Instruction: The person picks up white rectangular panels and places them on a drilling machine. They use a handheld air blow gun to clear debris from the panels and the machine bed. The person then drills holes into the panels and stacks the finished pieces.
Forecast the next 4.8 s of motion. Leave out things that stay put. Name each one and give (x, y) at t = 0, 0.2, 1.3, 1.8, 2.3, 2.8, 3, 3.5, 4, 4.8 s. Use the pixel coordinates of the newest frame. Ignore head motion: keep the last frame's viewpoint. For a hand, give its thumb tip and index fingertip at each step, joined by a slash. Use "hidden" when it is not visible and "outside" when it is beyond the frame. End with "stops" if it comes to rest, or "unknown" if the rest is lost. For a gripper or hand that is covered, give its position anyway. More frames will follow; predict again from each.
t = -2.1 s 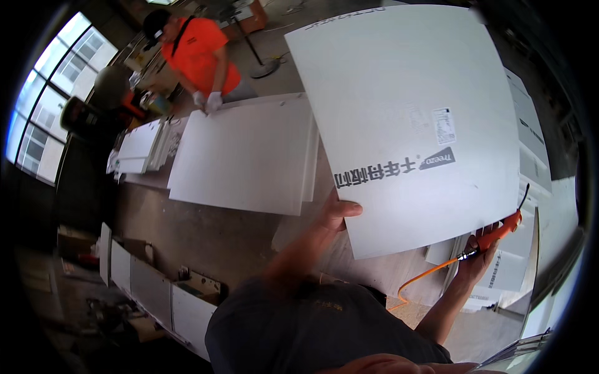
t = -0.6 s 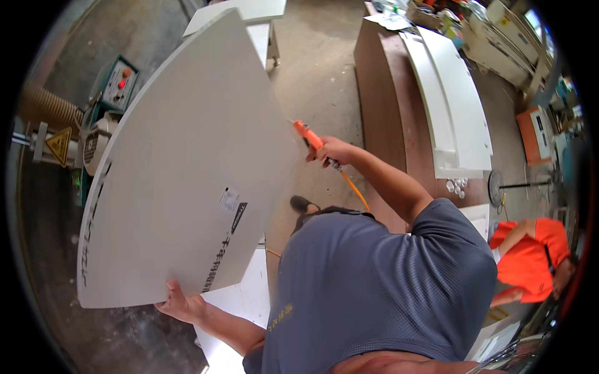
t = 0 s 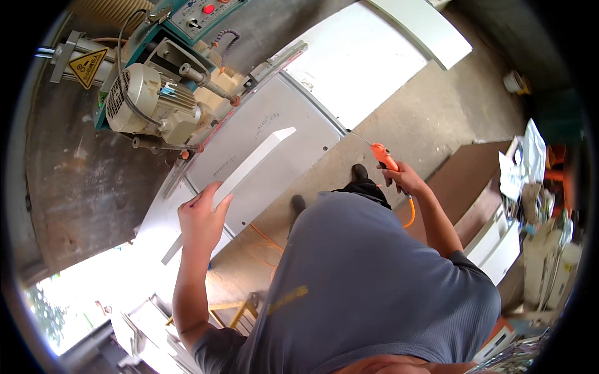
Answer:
white rectangular panel: (234, 182) (258, 168) (276, 139) (273, 140) (275, 140) (276, 142) (276, 141) (276, 137) (271, 171) (243, 174)
orange air blow gun: (385, 158) (408, 129) (342, 127) (335, 129) (337, 121) (332, 105) (344, 103) (303, 145) (290, 126) (337, 127)
left hand: (229, 199)/(220, 186) (262, 189)/(255, 173) (289, 201)/(262, 192) (289, 195)/(267, 183) (316, 173)/(300, 146) (317, 177)/(300, 149) (316, 172)/(296, 150) (276, 198)/(282, 197) (271, 226)/(276, 223) (264, 206)/(273, 208)
right hand: (387, 173)/(381, 168) (407, 137)/(402, 140) (352, 144)/(346, 137) (346, 143)/(339, 132) (342, 133)/(343, 132) (335, 108)/(346, 114) (348, 107)/(360, 114) (305, 146)/(308, 147) (294, 134)/(297, 127) (341, 136)/(337, 130)

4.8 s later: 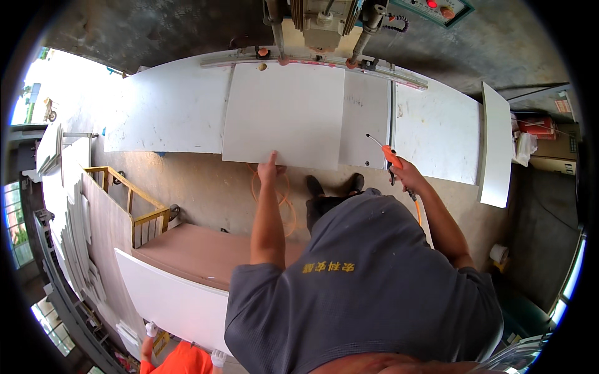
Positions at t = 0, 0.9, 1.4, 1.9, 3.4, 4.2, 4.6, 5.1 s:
white rectangular panel: (285, 112) (285, 113) (285, 113) (287, 113) (296, 135) (306, 344) (310, 366) (222, 345)
orange air blow gun: (392, 159) (371, 147) (381, 132) (388, 130) (472, 165) (355, 140) (298, 179) (243, 181)
left hand: (274, 151)/(277, 160) (292, 152)/(293, 157) (289, 150)/(293, 159) (287, 151)/(288, 157) (285, 180)/(288, 175) (349, 321)/(334, 322) (346, 340)/(335, 344) (238, 331)/(235, 332)
right hand: (390, 167)/(388, 160) (369, 152)/(371, 153) (384, 138)/(379, 136) (391, 134)/(385, 135) (462, 161)/(461, 175) (348, 138)/(346, 148) (289, 180)/(299, 185) (237, 183)/(247, 184)

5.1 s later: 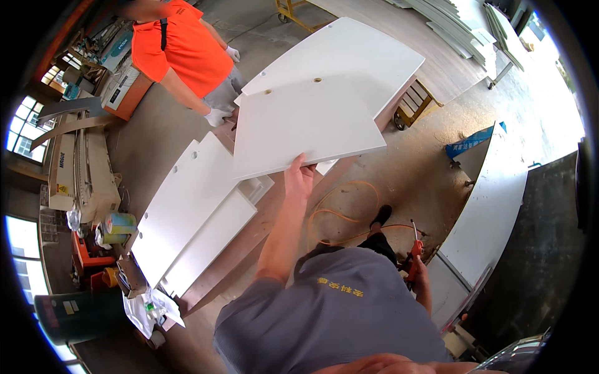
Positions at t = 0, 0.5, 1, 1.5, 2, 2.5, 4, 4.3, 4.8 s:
white rectangular panel: (301, 126) (307, 94) (311, 99) (328, 86) stops
white rectangular panel: hidden hidden hidden outside outside outside (492, 238) (440, 324) (388, 361)
orange air blow gun: (415, 257) (464, 188) (459, 141) (469, 91) (458, 82) (457, 83) hidden hidden hidden
left hand: (302, 155)/(299, 146) (327, 115)/(327, 116) (335, 131)/(335, 137) (401, 47)/(392, 39) outside (434, 2)/(435, 5) (460, 194)/(459, 216) (430, 284)/(419, 310) (380, 323)/(368, 342)
right hand: (419, 255)/(408, 254) (468, 184)/(456, 189) (463, 137)/(456, 145) (469, 89)/(467, 97) (458, 82)/(456, 86) (456, 83)/(455, 86) (441, 262)/(443, 260) (414, 318)/(419, 316) (351, 359)/(358, 357)

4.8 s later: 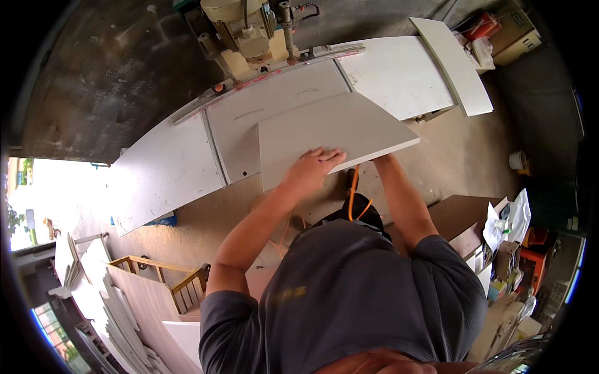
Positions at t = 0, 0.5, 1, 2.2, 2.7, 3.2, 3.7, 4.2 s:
white rectangular panel: (332, 136) (329, 108) (314, 108) (304, 106) (306, 106) (311, 106) (312, 109) (300, 113)
orange air blow gun: hidden (397, 121) (369, 130) (370, 129) (361, 107) (356, 92) (385, 120) (302, 105)
left hand: (317, 172)/(341, 155) (319, 164)/(328, 145) (299, 165)/(296, 142) (292, 167)/(280, 148) (319, 156)/(316, 132) (321, 161)/(311, 132) (311, 156)/(315, 161) (307, 159)/(312, 161)
right hand: (366, 123)/(357, 116) (401, 132)/(397, 135) (374, 143)/(368, 137) (374, 141)/(369, 133) (365, 110)/(360, 111) (360, 93)/(356, 98) (384, 113)/(386, 121) (303, 98)/(304, 102)

